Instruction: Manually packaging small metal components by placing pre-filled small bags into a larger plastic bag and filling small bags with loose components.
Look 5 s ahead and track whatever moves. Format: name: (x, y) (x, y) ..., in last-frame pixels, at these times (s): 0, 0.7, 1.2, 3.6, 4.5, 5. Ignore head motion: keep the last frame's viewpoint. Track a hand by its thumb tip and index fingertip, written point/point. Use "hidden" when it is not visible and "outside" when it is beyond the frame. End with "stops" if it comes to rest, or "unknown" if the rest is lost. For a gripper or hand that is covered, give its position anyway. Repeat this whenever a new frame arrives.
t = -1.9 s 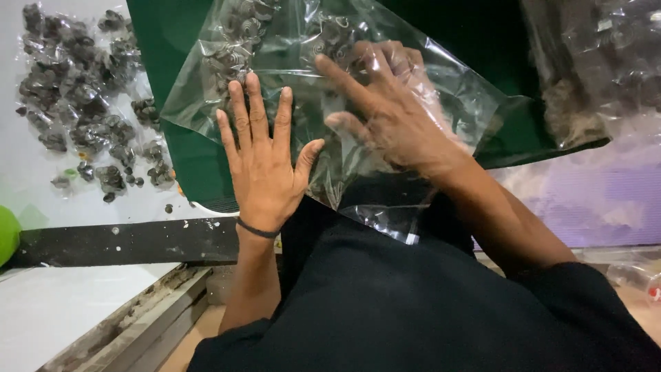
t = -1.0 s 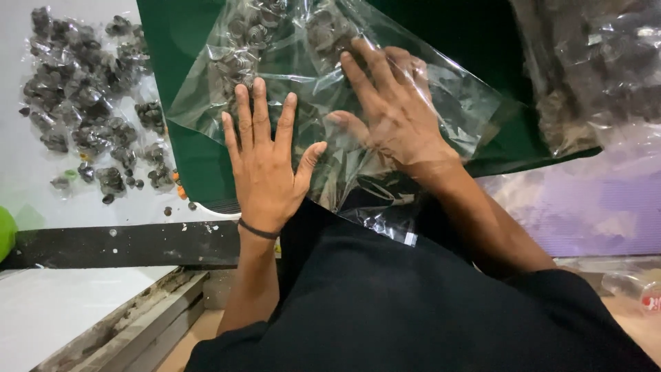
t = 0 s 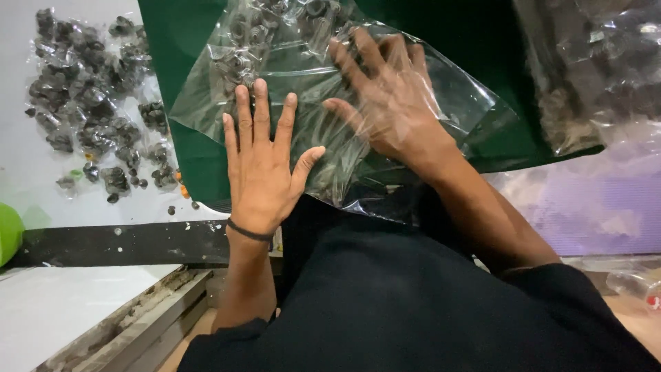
large clear plastic bag: (341, 98) (349, 97) (352, 91) (381, 74) (341, 78) (331, 83)
small clear bag of metal components: (322, 21) (317, 9) outside stops
left hand: (323, 147)/(291, 93) (309, 69)/(284, 4) (317, 75)/(307, 12) (157, 127)/(148, 126) (189, 90)/(186, 94) (196, 67)/(175, 63)
right hand: (328, 102)/(332, 42) (347, 97)/(327, 35) (336, 101)/(336, 35) (531, 125)/(516, 114) (445, 123)/(454, 113) (423, 125)/(428, 122)

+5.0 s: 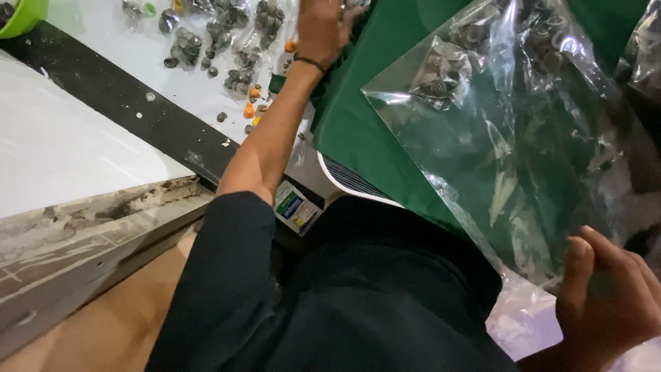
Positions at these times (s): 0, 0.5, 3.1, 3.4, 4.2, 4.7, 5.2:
large clear plastic bag: (516, 134) (515, 131) (525, 124) (525, 127) (525, 126) (558, 134) (610, 148)
small clear bag of metal components: hidden hidden hidden outside outside outside (590, 161)
right hand: (585, 232)/(586, 232) (583, 231)/(585, 231) (509, 226)/(513, 227) (505, 237)/(514, 228) (503, 236)/(512, 233) (535, 218)/(550, 205) (618, 177)/outside

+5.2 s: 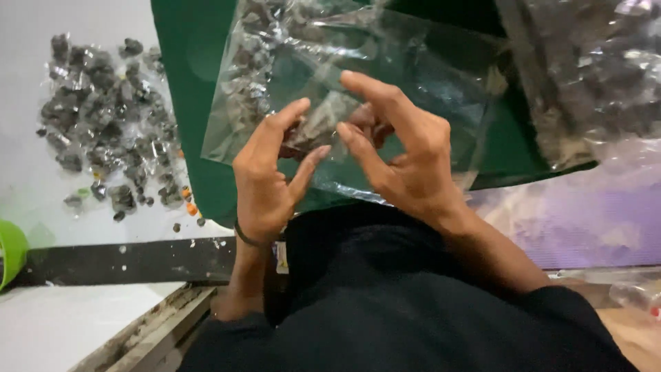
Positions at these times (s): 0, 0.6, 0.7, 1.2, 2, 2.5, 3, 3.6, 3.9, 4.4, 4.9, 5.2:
large clear plastic bag: (346, 98) (346, 98) (346, 98) (346, 98) (346, 98) (346, 98) (346, 98) (346, 98) (370, 101) (367, 104) (371, 101) (367, 109)
small clear bag of metal components: (322, 126) (378, 200) (381, 193) (413, 175) (396, 170) (391, 167) (403, 175) (440, 124) (430, 123) (427, 126) (441, 132) (475, 117)
left hand: (318, 153)/(308, 106) (380, 217)/(380, 205) (388, 207)/(382, 199) (423, 187)/(419, 171) (378, 156)/(386, 158) (376, 158)/(381, 151) (384, 173)/(391, 165) (293, 118)/(263, 97) (272, 100)/(218, 70) (265, 103)/(237, 64) (274, 96)/(239, 66) (282, 100)/(231, 68)
right hand: (339, 127)/(345, 83) (386, 225)/(371, 165) (403, 224)/(399, 135) (428, 173)/(430, 170) (407, 154)/(406, 153) (407, 154)/(402, 149) (427, 154)/(404, 153) (447, 132)/(453, 113) (433, 126)/(438, 111) (430, 126)/(433, 115) (450, 135)/(453, 116) (483, 116)/(489, 102)

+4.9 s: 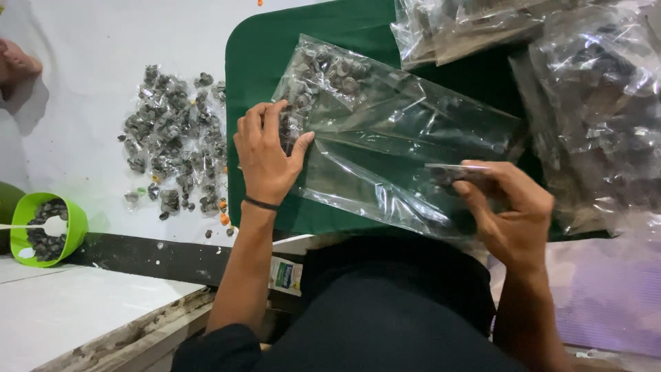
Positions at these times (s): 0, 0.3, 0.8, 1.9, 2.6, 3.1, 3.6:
large clear plastic bag: (393, 145) (389, 151) (387, 146) (386, 150) (378, 150) (382, 147) (384, 143)
small clear bag of metal components: (452, 179) (489, 170) (476, 167) (476, 168) (477, 166) (499, 177) (505, 191)
small clear bag of metal components: (346, 79) (346, 84) (347, 94) (347, 94) (343, 97) (354, 93) (364, 92)
left hand: (310, 131)/(285, 104) (316, 135)/(279, 105) (308, 136)/(272, 103) (308, 137)/(279, 108) (251, 148)/(272, 119) (454, 228)/(426, 207) (436, 205)/(429, 208)
right hand: (461, 183)/(465, 166) (496, 170)/(503, 158) (480, 168)/(491, 157) (481, 168)/(492, 157) (483, 165)/(493, 156) (505, 182)/(541, 175) (519, 195)/(545, 203)

